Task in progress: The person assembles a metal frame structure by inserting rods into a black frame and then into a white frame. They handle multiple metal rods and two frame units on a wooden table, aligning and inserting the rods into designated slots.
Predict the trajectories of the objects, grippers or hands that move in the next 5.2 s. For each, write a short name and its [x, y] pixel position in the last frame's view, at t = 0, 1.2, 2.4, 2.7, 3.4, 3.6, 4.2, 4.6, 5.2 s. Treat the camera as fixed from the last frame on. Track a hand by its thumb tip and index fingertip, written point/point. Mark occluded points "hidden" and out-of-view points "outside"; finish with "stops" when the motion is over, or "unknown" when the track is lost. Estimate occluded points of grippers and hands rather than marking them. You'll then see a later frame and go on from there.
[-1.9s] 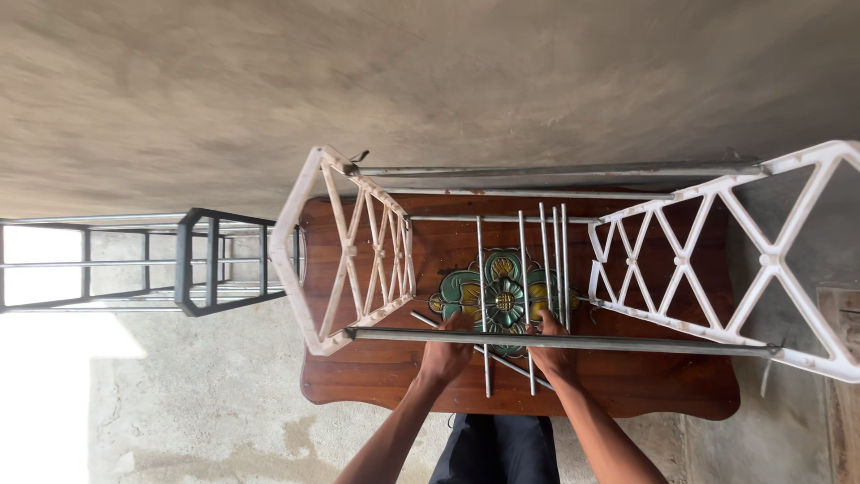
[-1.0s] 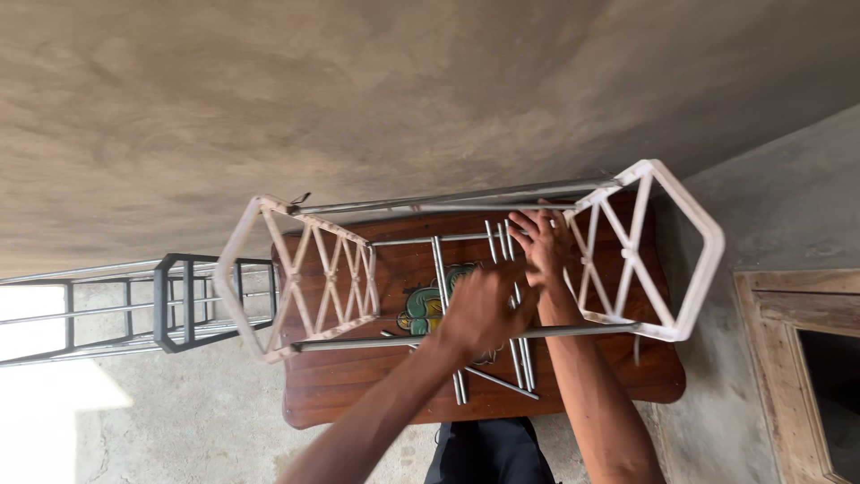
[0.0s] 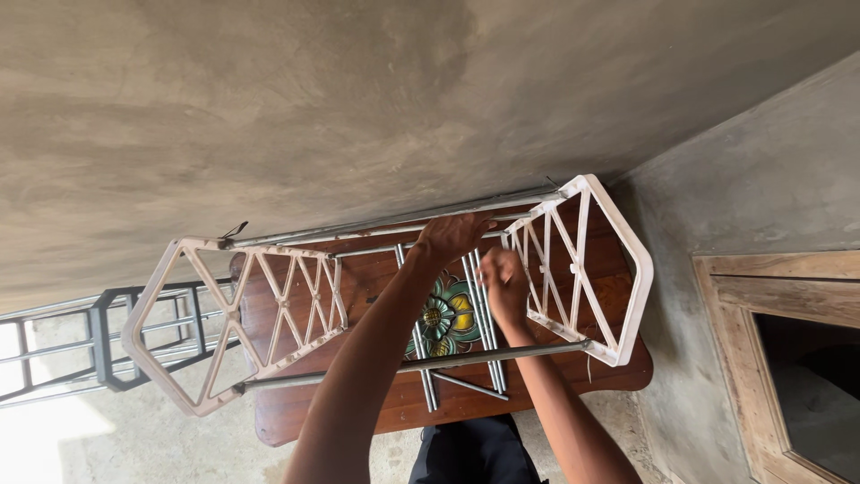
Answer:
white plastic rack frame with metal crossbars: [410, 296] [415, 311] [421, 291] [422, 290] [424, 289] [422, 287] [425, 283] [427, 285] [420, 281]
silver metal rod: [399, 227] [406, 246] [411, 233] [412, 232] [412, 227] [411, 221] [410, 218] [411, 231] [405, 219]
left hand: [493, 225]/[486, 209] [517, 223]/[516, 210] [514, 230]/[533, 205] [534, 230]/[542, 199] [524, 230]/[529, 211] [531, 227]/[537, 206] [524, 228]/[534, 212] [533, 226]/[534, 214] [521, 223]/[525, 211]
right hand: [487, 263]/[486, 262] [542, 224]/[545, 213] [547, 221]/[551, 215] [546, 222]/[550, 214] [545, 222]/[550, 217] [542, 222]/[545, 217] [545, 220]/[546, 215] [547, 223]/[550, 216] [548, 225]/[553, 219]

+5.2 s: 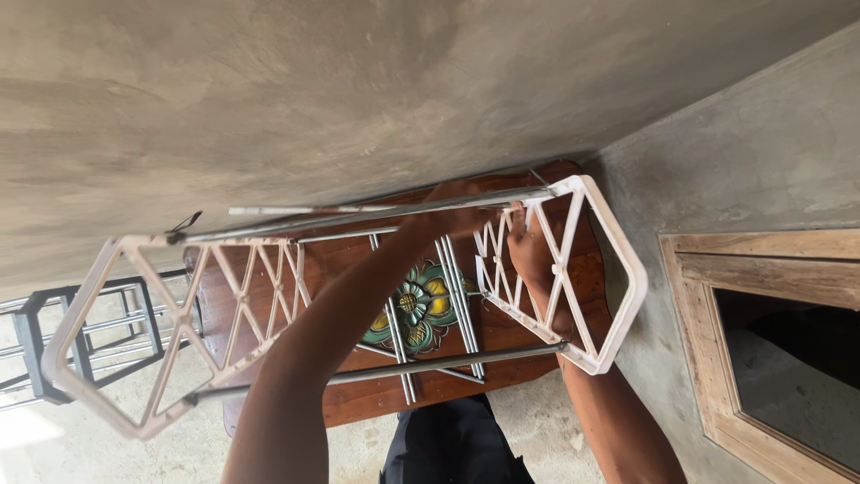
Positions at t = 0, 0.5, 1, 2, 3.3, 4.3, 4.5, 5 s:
white plastic rack frame with metal crossbars: [380, 293] [383, 293] [386, 298] [262, 476] [352, 323] [368, 289] stops
silver metal rod: [367, 208] [369, 217] [358, 217] outside [484, 438] [448, 337] [451, 332] [444, 331]
pair of silver metal rods: [392, 320] [392, 320] [392, 320] [392, 320] [392, 320] [392, 320] [392, 320] [385, 300]
left hand: [489, 207]/[493, 194] [480, 206]/[477, 213] [492, 224]/[486, 220] outside [101, 397]/[85, 352] [141, 421]/[123, 393] [273, 407]/[279, 395] [416, 364]/[392, 356]
right hand: [516, 210]/[521, 203] [518, 208]/[524, 202] [517, 208]/[521, 203] [574, 380]/[582, 370] outside/[517, 477] [448, 352]/[454, 346] stops

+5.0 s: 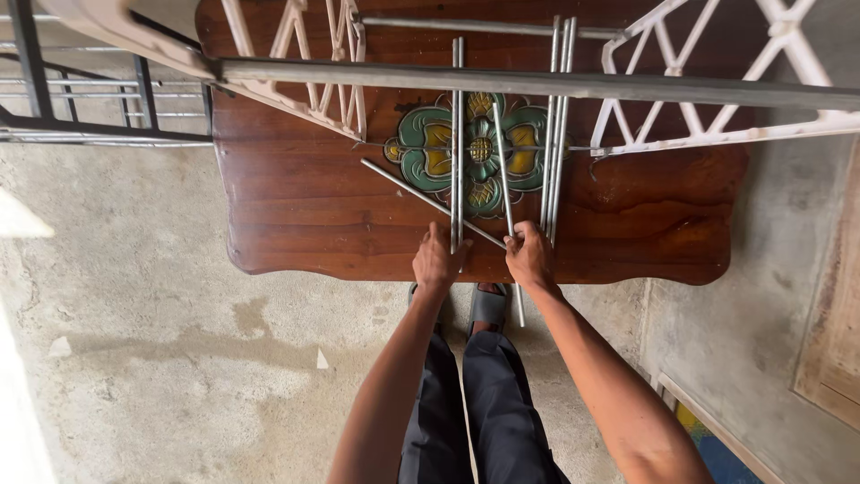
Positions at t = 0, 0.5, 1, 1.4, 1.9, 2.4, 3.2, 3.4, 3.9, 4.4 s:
silver metal rod: [508, 214] [492, 210] [481, 224] [496, 215] [531, 281] [522, 227] [513, 192] [513, 188] [517, 157] [517, 153]
silver metal rod: [435, 204] [438, 193] [453, 170] [487, 165] [515, 250] [523, 188] [508, 145] [503, 156] stops
pair of silver metal rods: [457, 148] [456, 139] [449, 149] [444, 164] [462, 150] [481, 157] [494, 149] [493, 145] [499, 160] [501, 156]
left hand: [469, 244]/[439, 230] [463, 238]/[454, 237] [467, 238]/[457, 238] [462, 253]/[457, 248] [472, 247]/[466, 244] [485, 246]/[480, 237] [490, 239]/[483, 231] [488, 235]/[481, 227] [484, 242]/[480, 237] [483, 261]/[484, 240]
right hand: [507, 235]/[516, 230] [499, 239]/[509, 233] [483, 245]/[492, 239] [503, 245]/[509, 241] [533, 293]/[537, 296] [519, 241]/[526, 234] [507, 213]/[514, 210] [508, 211]/[515, 209] [513, 179]/[519, 178] [515, 174]/[523, 165]

